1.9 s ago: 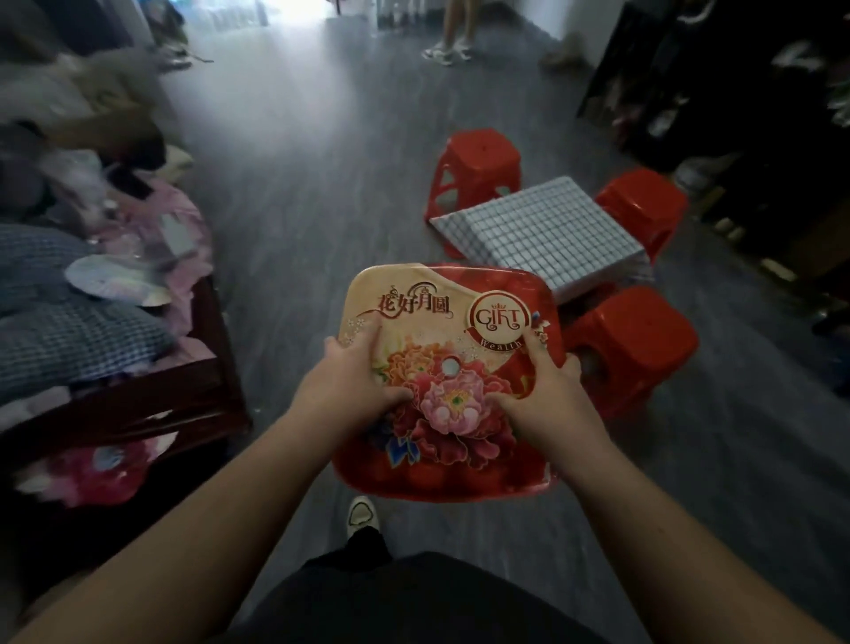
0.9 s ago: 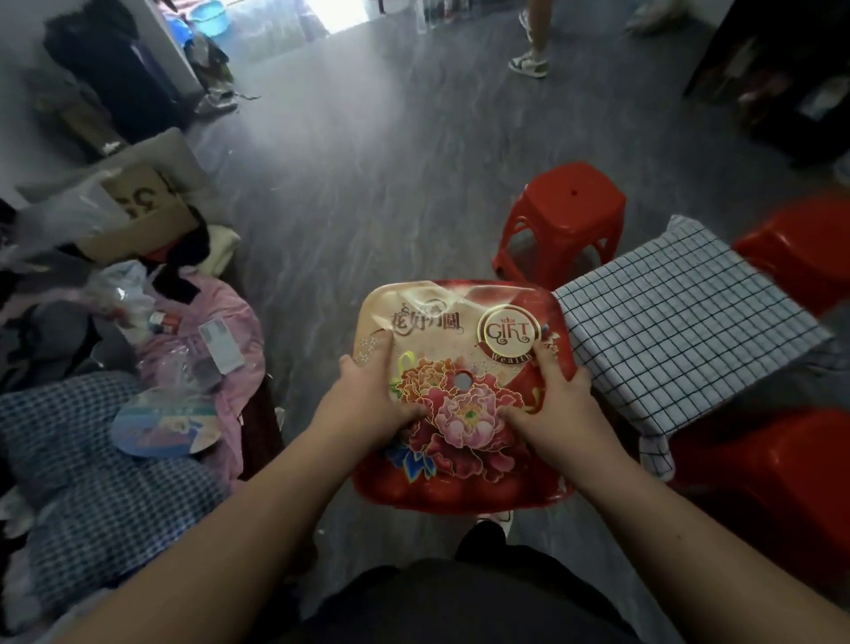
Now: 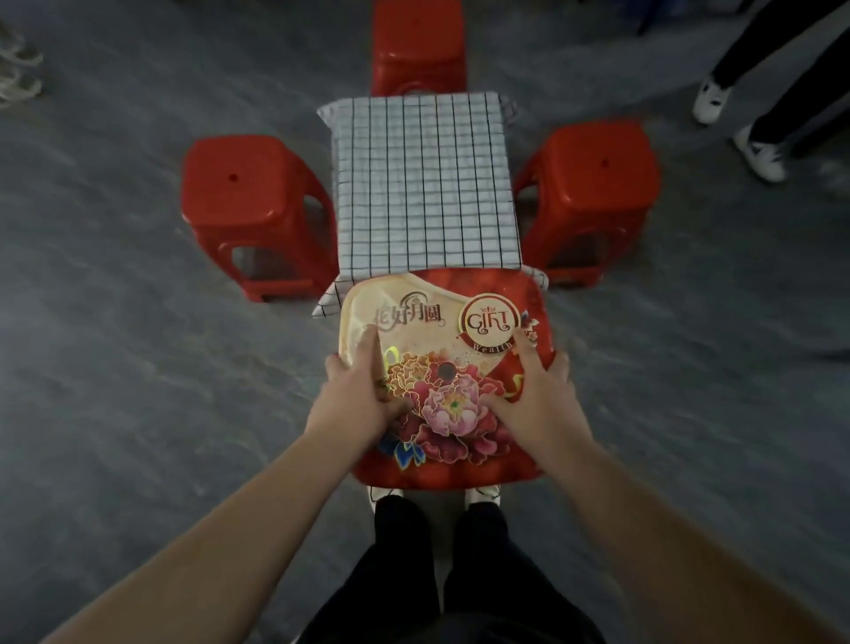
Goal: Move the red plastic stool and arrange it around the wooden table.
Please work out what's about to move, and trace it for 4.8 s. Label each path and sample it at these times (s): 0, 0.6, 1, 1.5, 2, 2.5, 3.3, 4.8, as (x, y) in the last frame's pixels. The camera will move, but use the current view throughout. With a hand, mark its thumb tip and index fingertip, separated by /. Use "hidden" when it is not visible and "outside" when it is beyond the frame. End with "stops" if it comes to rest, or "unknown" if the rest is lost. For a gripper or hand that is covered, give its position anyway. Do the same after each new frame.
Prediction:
red stool with floral printed seat: (446, 376) (447, 370) (445, 373) (442, 376) (441, 414) (450, 444) (447, 450) (443, 471)
left hand: (414, 400)/(373, 323) (421, 380)/(402, 335) (420, 383)/(403, 337) (419, 394)/(400, 352) (419, 442)/(402, 397) (422, 476)/(407, 428) (412, 489)/(402, 455) outside
right hand: (482, 392)/(520, 321) (463, 375)/(485, 335) (463, 377)/(484, 339) (461, 390)/(480, 350) (463, 437)/(485, 396) (469, 470)/(492, 427) (484, 484)/(488, 442) outside

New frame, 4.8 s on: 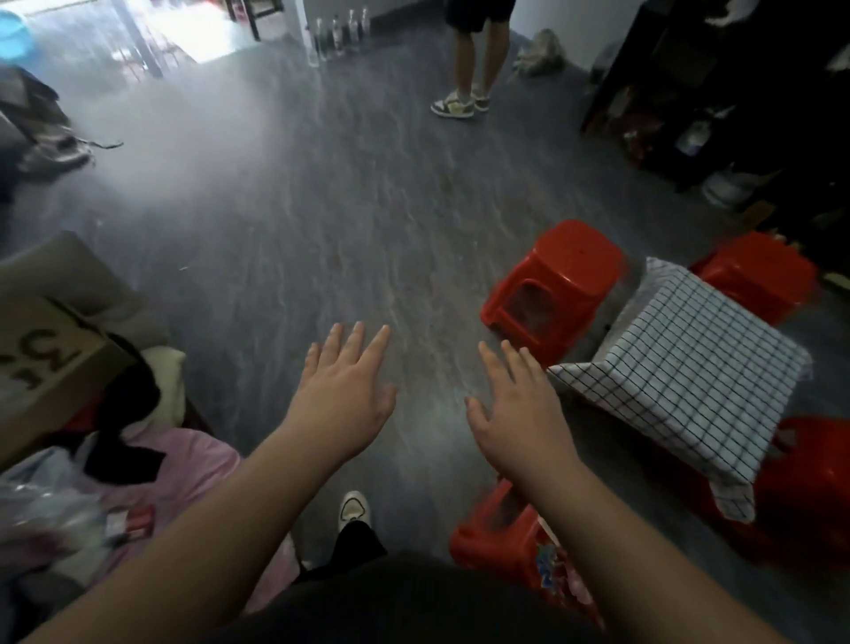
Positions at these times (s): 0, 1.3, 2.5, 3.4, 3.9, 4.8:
plain red plastic stool: (560, 283) (560, 283) (560, 283) (560, 283) (557, 281) (523, 294)
left hand: (395, 378)/(382, 318) (455, 112)/(454, 86) (633, 128)/(661, 131) (600, 215)/(624, 228) (569, 234)/(605, 245) (544, 213)/(577, 223)
right hand: (467, 391)/(486, 337) (507, 124)/(525, 107) (625, 147)/(651, 166) (584, 224)/(597, 247) (555, 249)/(581, 267) (529, 228)/(548, 250)

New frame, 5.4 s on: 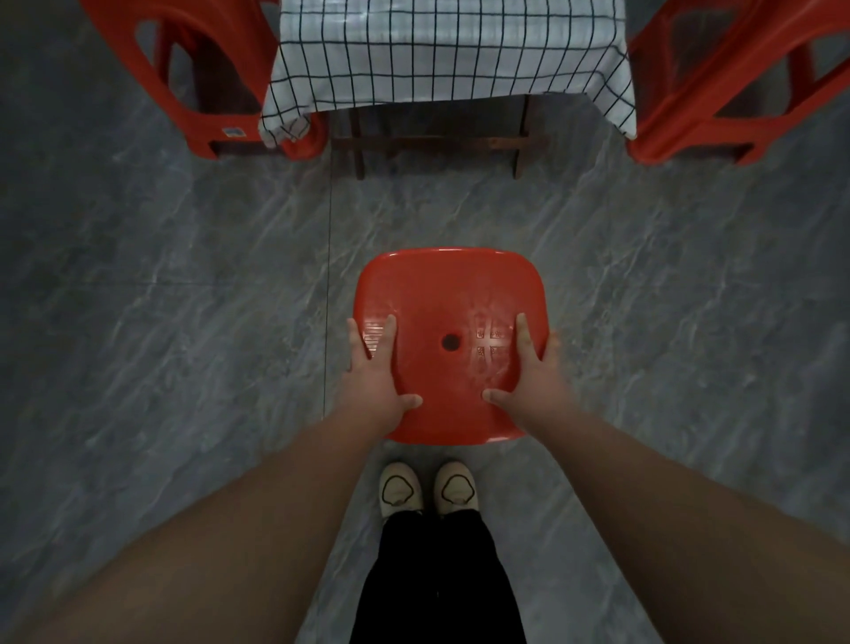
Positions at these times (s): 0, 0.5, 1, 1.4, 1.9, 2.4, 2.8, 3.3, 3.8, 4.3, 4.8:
plain red plastic stool: (452, 344) (449, 355) (425, 343) stops
left hand: (419, 403)/(390, 315) (418, 417)/(392, 329) (399, 412)/(371, 351) unknown
right hand: (482, 394)/(524, 310) (485, 408)/(525, 326) (565, 385)/(568, 357) unknown

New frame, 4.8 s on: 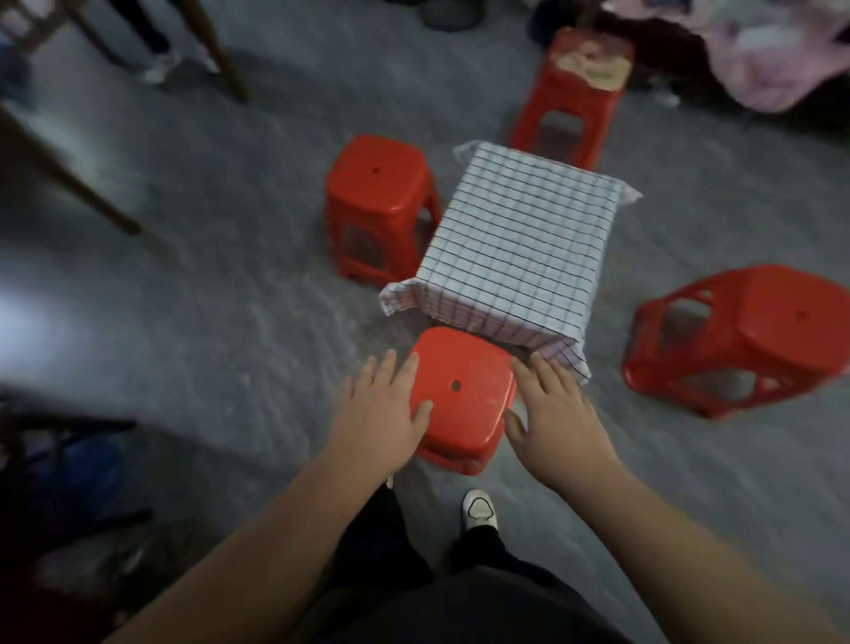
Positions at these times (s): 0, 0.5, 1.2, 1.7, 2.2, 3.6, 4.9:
plain red plastic stool: (457, 394) (457, 394) (454, 395) (446, 429) (431, 472) (417, 462) (417, 462)
left hand: (429, 395)/(412, 345) (439, 371)/(441, 336) (434, 401)/(433, 353) (422, 435)/(423, 385) (406, 478)/(406, 424) (313, 507)/(316, 452) outside
right hand: (505, 408)/(518, 352) (480, 394)/(502, 367) (459, 411)/(495, 380) (449, 448)/(487, 416) (434, 491)/(472, 457) (404, 563)/(428, 509) (29, 189)/(68, 150)

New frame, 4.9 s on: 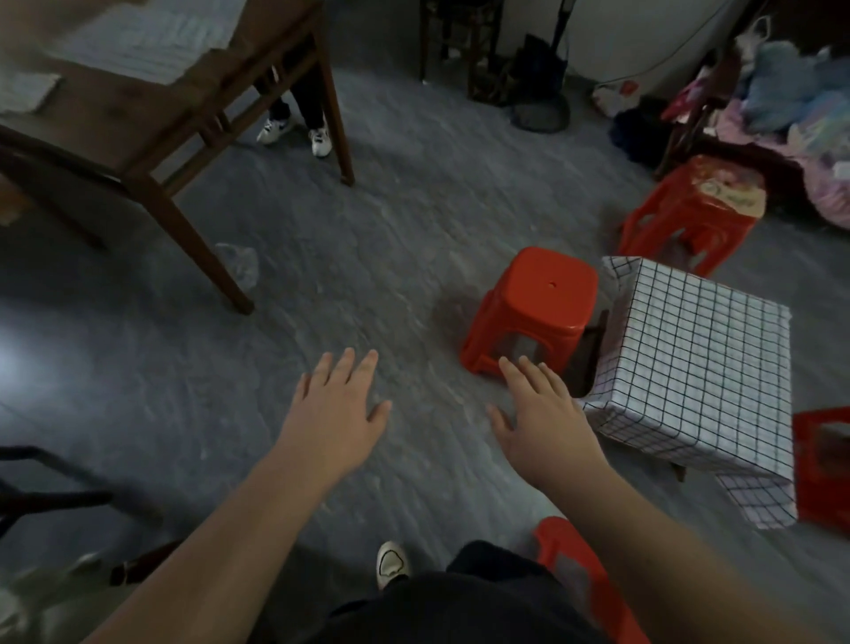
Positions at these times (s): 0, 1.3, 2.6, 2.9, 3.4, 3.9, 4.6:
plain red plastic stool: (534, 308) (534, 308) (540, 311) (539, 317) (518, 311) (484, 301) (478, 299)
left hand: (388, 394)/(370, 340) (600, 123)/(627, 113) (529, 260)/(561, 261) (523, 266)/(557, 270) (504, 258)/(536, 262) (471, 248)/(502, 252) (467, 246)/(497, 251)
right hand: (491, 402)/(508, 352) (617, 149)/(651, 161) (527, 279)/(544, 301) (521, 284)/(543, 307) (498, 278)/(520, 300) (465, 267)/(485, 288) (458, 267)/(479, 287)

